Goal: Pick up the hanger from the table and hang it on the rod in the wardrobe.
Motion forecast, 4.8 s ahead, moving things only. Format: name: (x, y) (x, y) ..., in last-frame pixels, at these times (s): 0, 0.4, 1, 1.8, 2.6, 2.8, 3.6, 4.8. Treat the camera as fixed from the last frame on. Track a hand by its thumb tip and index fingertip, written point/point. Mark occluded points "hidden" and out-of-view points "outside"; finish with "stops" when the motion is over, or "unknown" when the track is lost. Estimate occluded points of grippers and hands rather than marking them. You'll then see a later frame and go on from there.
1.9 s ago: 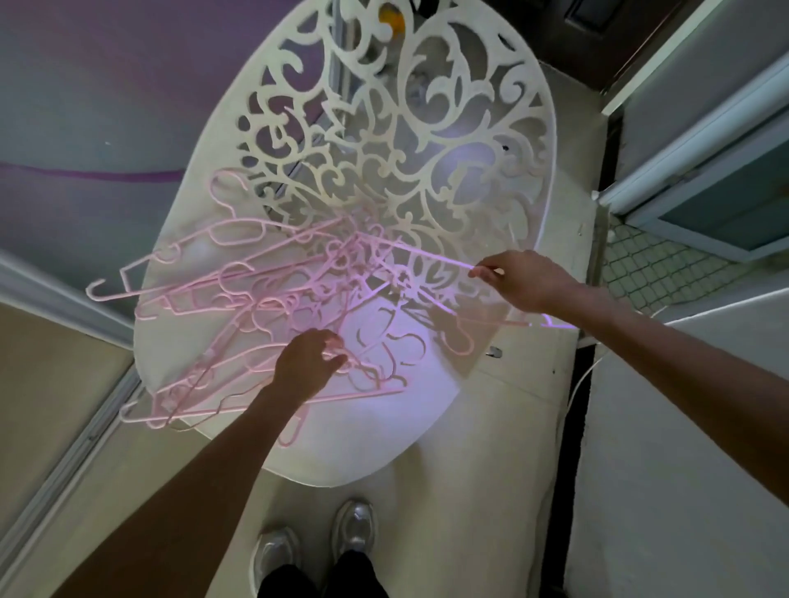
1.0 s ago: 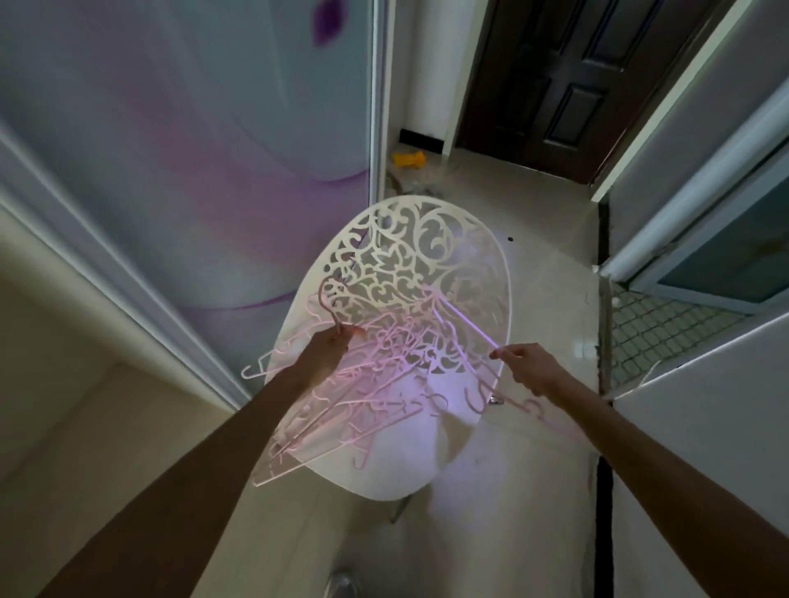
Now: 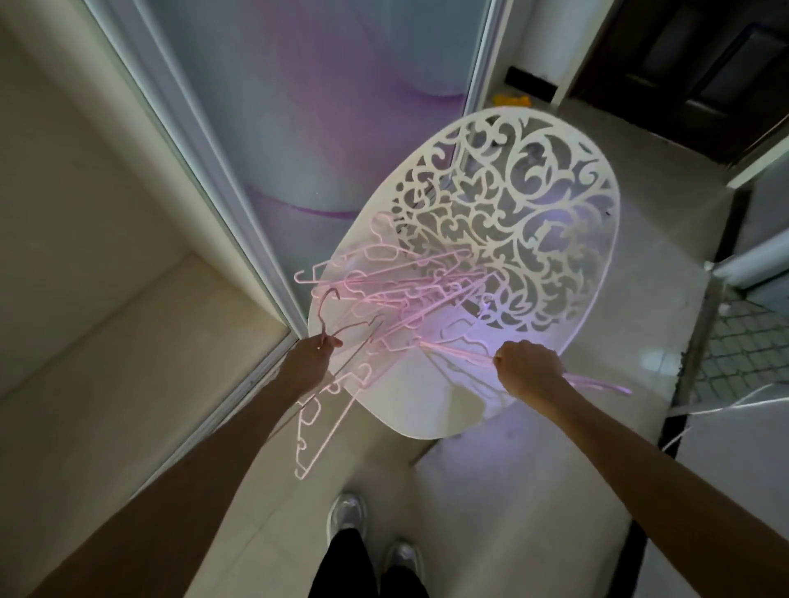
thin pink wire hanger: (318, 367) (278, 386) (115, 413) outside hidden hidden hidden outside
pink plastic hanger: (512, 367) (514, 366) (410, 358) outside hidden hidden hidden hidden
pink plastic hanger: (330, 413) (347, 380) (314, 414) (314, 414) hidden hidden hidden hidden
left hand: (328, 335)/(340, 342) (288, 321)/(306, 331) (130, 331)/(157, 347) unknown
right hand: (509, 359)/(510, 355) (521, 366)/(530, 369) (430, 359)/(430, 368) outside unknown

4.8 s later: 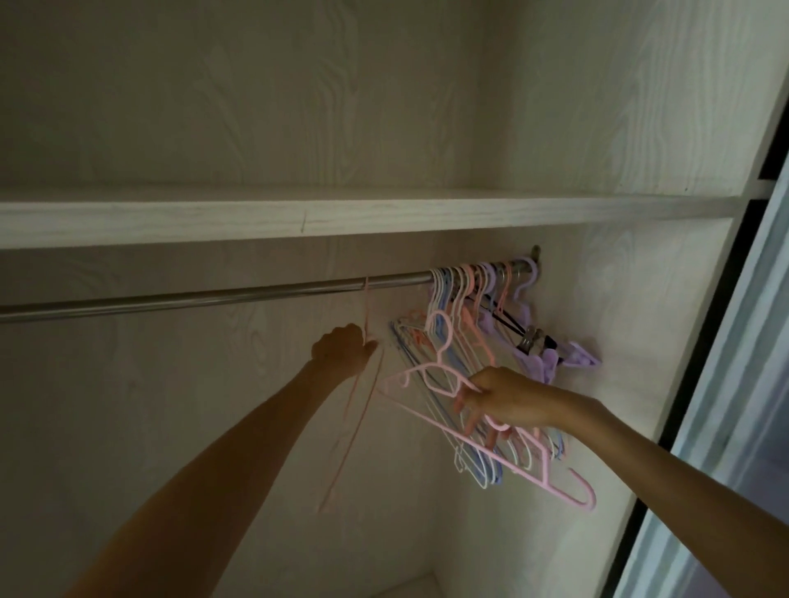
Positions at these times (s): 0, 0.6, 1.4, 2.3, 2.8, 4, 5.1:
thin pink wire hanger: (354, 401) (361, 395) (431, 374) (428, 384) (428, 384) hidden hidden
pink plastic hanger: (469, 413) (498, 435) (504, 405) (418, 376) (377, 364) (443, 392) hidden
left hand: (374, 342)/(352, 347) (373, 289)/(372, 264) (424, 287)/(414, 248) (295, 307)/(308, 267) (293, 311)/(308, 266) outside outside
right hand: (460, 395)/(456, 413) (527, 399)/(525, 421) (523, 378)/(523, 405) (405, 342)/(422, 335) (386, 301)/(392, 267) outside outside

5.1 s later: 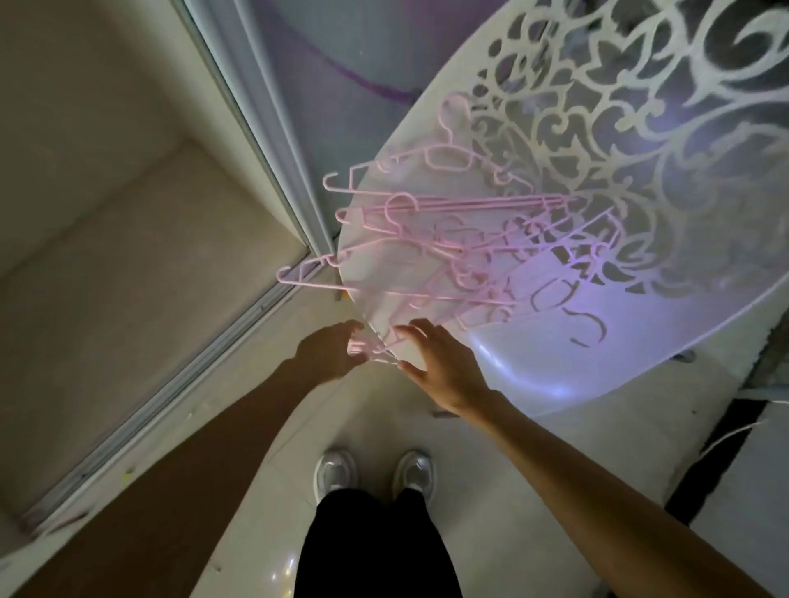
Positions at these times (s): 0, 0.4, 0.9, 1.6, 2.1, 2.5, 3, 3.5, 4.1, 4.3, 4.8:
pink plastic hanger: (374, 348) (375, 349) (394, 393) (350, 407) (373, 352) (344, 385) (344, 385) (344, 385) (337, 380) (326, 372) (260, 436)
pink plastic hanger: (394, 271) (394, 271) (394, 271) (394, 271) (398, 329) (409, 317) (335, 364) (246, 410) (267, 356) (247, 356) (6, 447)
left hand: (367, 351)/(361, 324) (368, 340)/(358, 346) (362, 306)/(366, 300) (255, 337)/(257, 336) (305, 324)/(323, 323) (340, 306)/(345, 306) (233, 311)/(236, 346) (265, 398)/(260, 408) (260, 350)/(264, 358) (240, 352)/(248, 369) outside
right hand: (400, 364)/(398, 331) (386, 353)/(394, 345) (393, 365)/(400, 360) (389, 353)/(401, 348) (415, 364)/(397, 310) (428, 331)/(427, 327) (338, 361)/(348, 365) (303, 406)/(316, 391) (355, 368)/(356, 362) (344, 369)/(346, 351) (235, 434)/(246, 428)

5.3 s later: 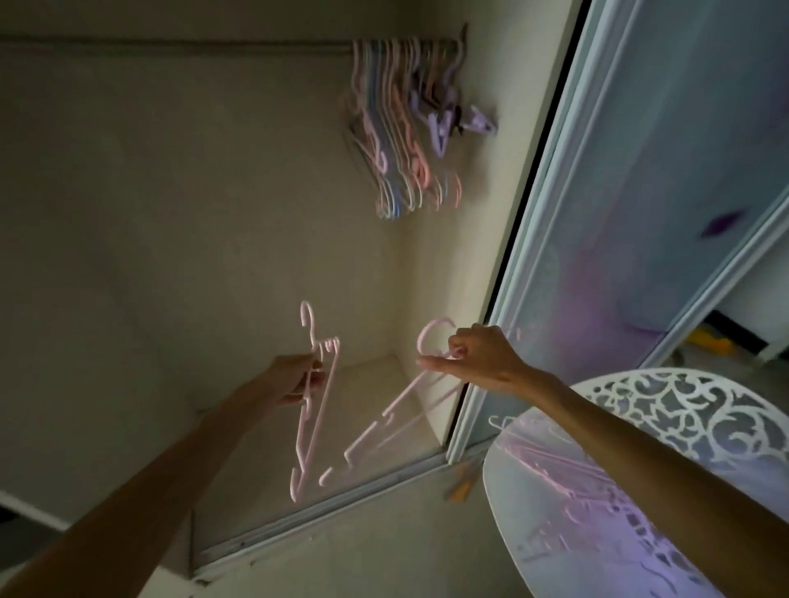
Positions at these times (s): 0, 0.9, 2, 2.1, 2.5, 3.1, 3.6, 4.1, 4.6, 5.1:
pink plastic hanger: (413, 401) (231, 282) (340, 140) (340, 141) (341, 131) (340, 112) hidden hidden hidden hidden
pink plastic hanger: (312, 401) (221, 283) (235, 169) (232, 174) (225, 145) (256, 158) (338, 137) (341, 147) (347, 138) (364, 134)
left hand: (316, 354)/(319, 368) (250, 234)/(256, 245) (234, 139)/(242, 151) (228, 138)/(238, 151) (219, 104)/(231, 118) (232, 116)/(242, 129) (239, 52)/(232, 12) (229, 66)/(229, 35) (228, 65)/(228, 32) (232, 74)/(226, 27)
right hand: (421, 354)/(470, 364) (260, 218)/(254, 235) (312, 82)/(328, 95) (309, 73)/(331, 75) (324, 57)/(317, 32) (273, 67)/(278, 93) (317, 88)/(322, 111) (322, 101)/(327, 103) (309, 75)/(310, 40) (344, 83)/(350, 40)

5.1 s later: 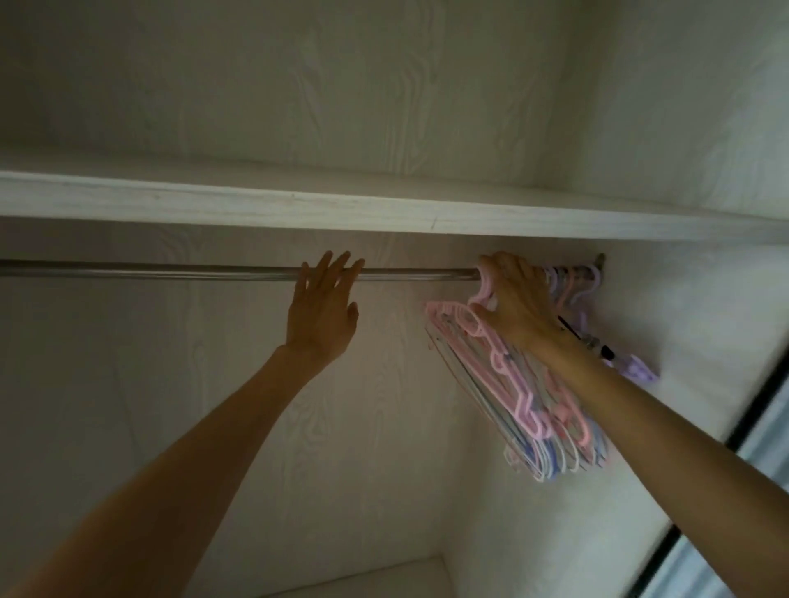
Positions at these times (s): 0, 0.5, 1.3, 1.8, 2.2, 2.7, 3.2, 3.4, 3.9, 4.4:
left hand: (354, 298)/(359, 253) (545, 531)/(550, 527) outside outside outside outside outside outside outside outside
right hand: (473, 309)/(482, 266) outside outside outside outside outside outside outside outside outside

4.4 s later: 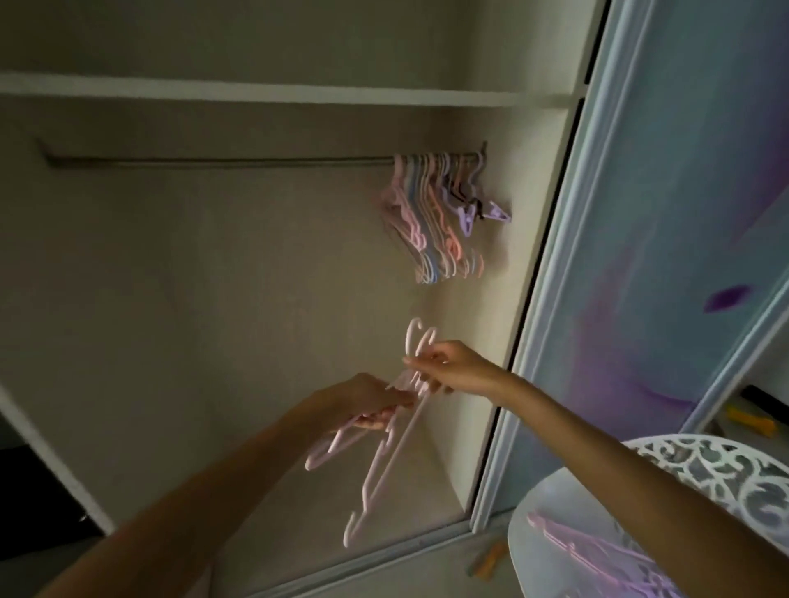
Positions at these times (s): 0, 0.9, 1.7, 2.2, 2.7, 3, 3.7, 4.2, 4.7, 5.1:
pink plastic hanger: (370, 417) (250, 279) (264, 252) (279, 243) (287, 239) (305, 249) (376, 212) (371, 210) (398, 219) (391, 212)
pink plastic hanger: (394, 438) (345, 269) (359, 222) (365, 213) (393, 211) (376, 196) hidden hidden hidden hidden
left hand: (416, 396)/(402, 412) (260, 264)/(276, 273) (271, 236)/(281, 242) (291, 228)/(300, 235) (296, 221)/(304, 230) (319, 228)/(326, 240) (303, 178)/(302, 148) (302, 182)/(303, 148) (302, 187)/(303, 148) (310, 182)/(303, 150)
right hand: (405, 360)/(416, 376) (350, 238)/(343, 241) (345, 192)/(358, 191) (347, 171)/(348, 152) (381, 176)/(389, 149) (314, 216)/(320, 244) (366, 188)/(369, 192) (356, 170)/(373, 145) (393, 183)/(393, 160) (389, 201)/(385, 182)

